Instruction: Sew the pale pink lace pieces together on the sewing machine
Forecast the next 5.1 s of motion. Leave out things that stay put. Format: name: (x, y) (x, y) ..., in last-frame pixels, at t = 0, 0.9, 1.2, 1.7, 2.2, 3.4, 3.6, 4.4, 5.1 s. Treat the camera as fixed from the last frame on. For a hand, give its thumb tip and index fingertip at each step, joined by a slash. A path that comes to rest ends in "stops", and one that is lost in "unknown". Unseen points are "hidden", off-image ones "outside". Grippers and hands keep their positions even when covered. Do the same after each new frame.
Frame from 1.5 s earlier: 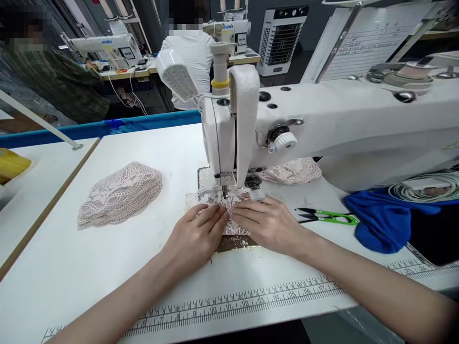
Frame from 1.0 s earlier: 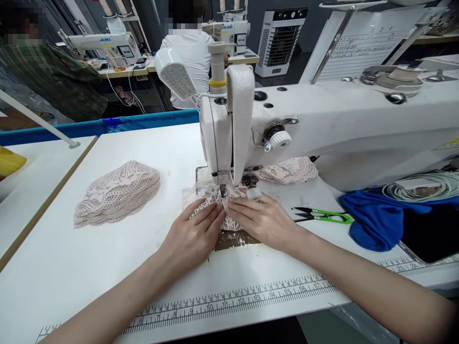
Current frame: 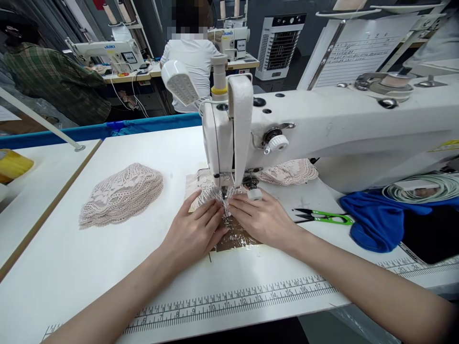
pale pink lace piece: (217, 193) (211, 185) (207, 180) (204, 179) (217, 270) (227, 275) (226, 278) (225, 275) (225, 279)
left hand: (226, 226)/(228, 210) (223, 216)/(226, 200) (225, 214)/(224, 196) (215, 209)/(211, 198) (214, 219)/(208, 217) (226, 229)/(222, 229) (221, 228)/(221, 226) (212, 226)/(216, 233) (215, 228)/(219, 234)
right hand: (239, 211)/(228, 208) (234, 208)/(228, 201) (232, 208)/(229, 201) (237, 209)/(227, 203) (239, 230)/(232, 247) (221, 227)/(226, 231) (223, 227)/(223, 227) (236, 226)/(230, 220) (237, 228)/(225, 226)

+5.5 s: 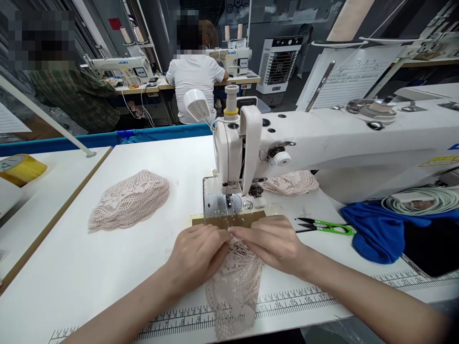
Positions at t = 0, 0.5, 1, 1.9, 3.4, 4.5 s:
pale pink lace piece: (235, 285) (237, 287) (237, 286) (236, 285) (261, 269) (257, 252)
left hand: (223, 239)/(228, 243) (226, 238)/(233, 238) (223, 235)/(232, 234) (222, 236)/(229, 235) (232, 236)/(240, 226) (232, 229)/(236, 217)
right hand: (245, 234)/(232, 230) (241, 250)/(240, 255) (247, 236)/(238, 233) (250, 241)/(244, 247) (245, 213)/(232, 208) (252, 218)/(236, 207)

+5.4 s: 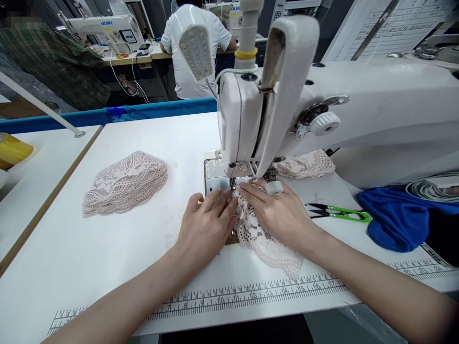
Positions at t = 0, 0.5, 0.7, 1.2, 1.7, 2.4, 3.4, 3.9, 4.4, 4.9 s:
pale pink lace piece: (260, 234) (263, 226) (255, 212) (254, 199) (253, 199) (249, 200) (251, 197) stops
left hand: (234, 212)/(238, 200) (234, 212)/(241, 199) (232, 217)/(242, 203) (237, 194)/(242, 202) (235, 191)/(238, 207) (239, 229)/(242, 206) (241, 224)/(240, 207) (239, 222)/(239, 207) (236, 217)/(237, 201) (236, 215)/(238, 198)
right hand: (260, 201)/(242, 189) (249, 211)/(244, 203) (253, 218)/(253, 222) (257, 196)/(246, 194) (256, 192)/(250, 194) (256, 209)/(247, 212) (247, 208)/(241, 206) (243, 214)/(241, 206) (243, 210)/(240, 202) (243, 205)/(239, 196)

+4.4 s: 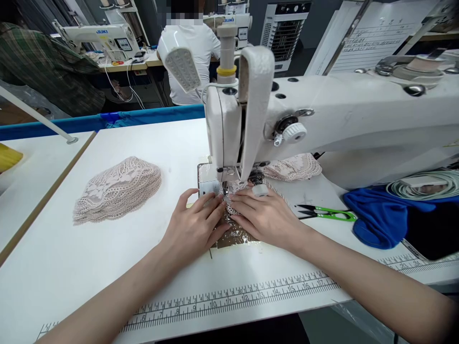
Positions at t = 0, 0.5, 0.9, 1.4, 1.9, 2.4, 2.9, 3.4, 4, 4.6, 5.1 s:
pale pink lace piece: (242, 197) (240, 198) (240, 197) (241, 212) (211, 210) (204, 187) (203, 192) (204, 193) (201, 191) (203, 190) (201, 193)
left hand: (228, 220)/(229, 204) (228, 218)/(230, 201) (228, 217)/(229, 199) (227, 222)/(223, 216) (185, 196)/(204, 183) (222, 215)/(230, 200) (225, 223)/(229, 207) (223, 226)/(227, 219) (226, 223)/(227, 214) (227, 196)/(226, 195) (221, 219)/(232, 207)
right hand: (234, 212)/(232, 205) (234, 208)/(231, 199) (231, 210)/(231, 197) (241, 197)/(241, 197) (260, 203)/(236, 202) (251, 204)/(233, 199) (251, 204)/(234, 201) (250, 204)/(234, 202) (238, 206)/(230, 211) (234, 192)/(235, 193) (242, 213)/(234, 219)

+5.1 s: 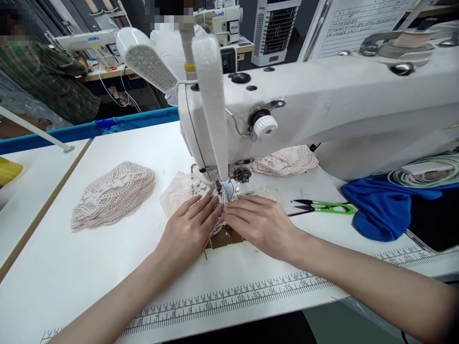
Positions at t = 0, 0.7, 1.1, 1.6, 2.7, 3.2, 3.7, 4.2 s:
pale pink lace piece: (192, 195) (192, 196) (191, 193) (191, 193) (191, 188) (190, 185) (186, 179) (198, 232)
left hand: (214, 220)/(225, 206) (214, 219)/(225, 205) (213, 214)/(224, 200) (211, 219)/(224, 209) (214, 218)/(222, 207) (215, 212)/(221, 200) (212, 205)/(217, 191) (184, 224)/(180, 239)
right hand: (234, 213)/(226, 219) (234, 211)/(225, 216) (234, 207)/(226, 213) (232, 208)/(224, 209) (228, 208)/(223, 205) (227, 203)/(222, 198) (229, 203)/(222, 194) (204, 257)/(196, 220)

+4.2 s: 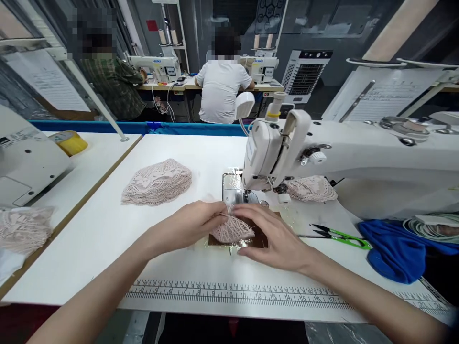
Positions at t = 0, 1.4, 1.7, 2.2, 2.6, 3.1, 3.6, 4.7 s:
pale pink lace piece: (229, 227) (18, 224) hidden hidden hidden hidden hidden hidden
pale pink lace piece: hidden (313, 186) (313, 186) (307, 184) (302, 183) (265, 251) (236, 261) (243, 249)
left hand: (228, 215)/(219, 227) (142, 152)/(149, 149) (188, 191)/(192, 185) (242, 217)/(251, 215) (240, 215)/(251, 211) (246, 222)/(250, 230) (250, 229)/(244, 237) (232, 221)/(238, 225)
right hand: (237, 247)/(234, 216) (207, 191)/(201, 187) (287, 215)/(278, 215) (297, 193)/(292, 184) (303, 191)/(297, 193) (299, 251)/(291, 256) (250, 240)/(246, 232) (258, 229)/(249, 228)

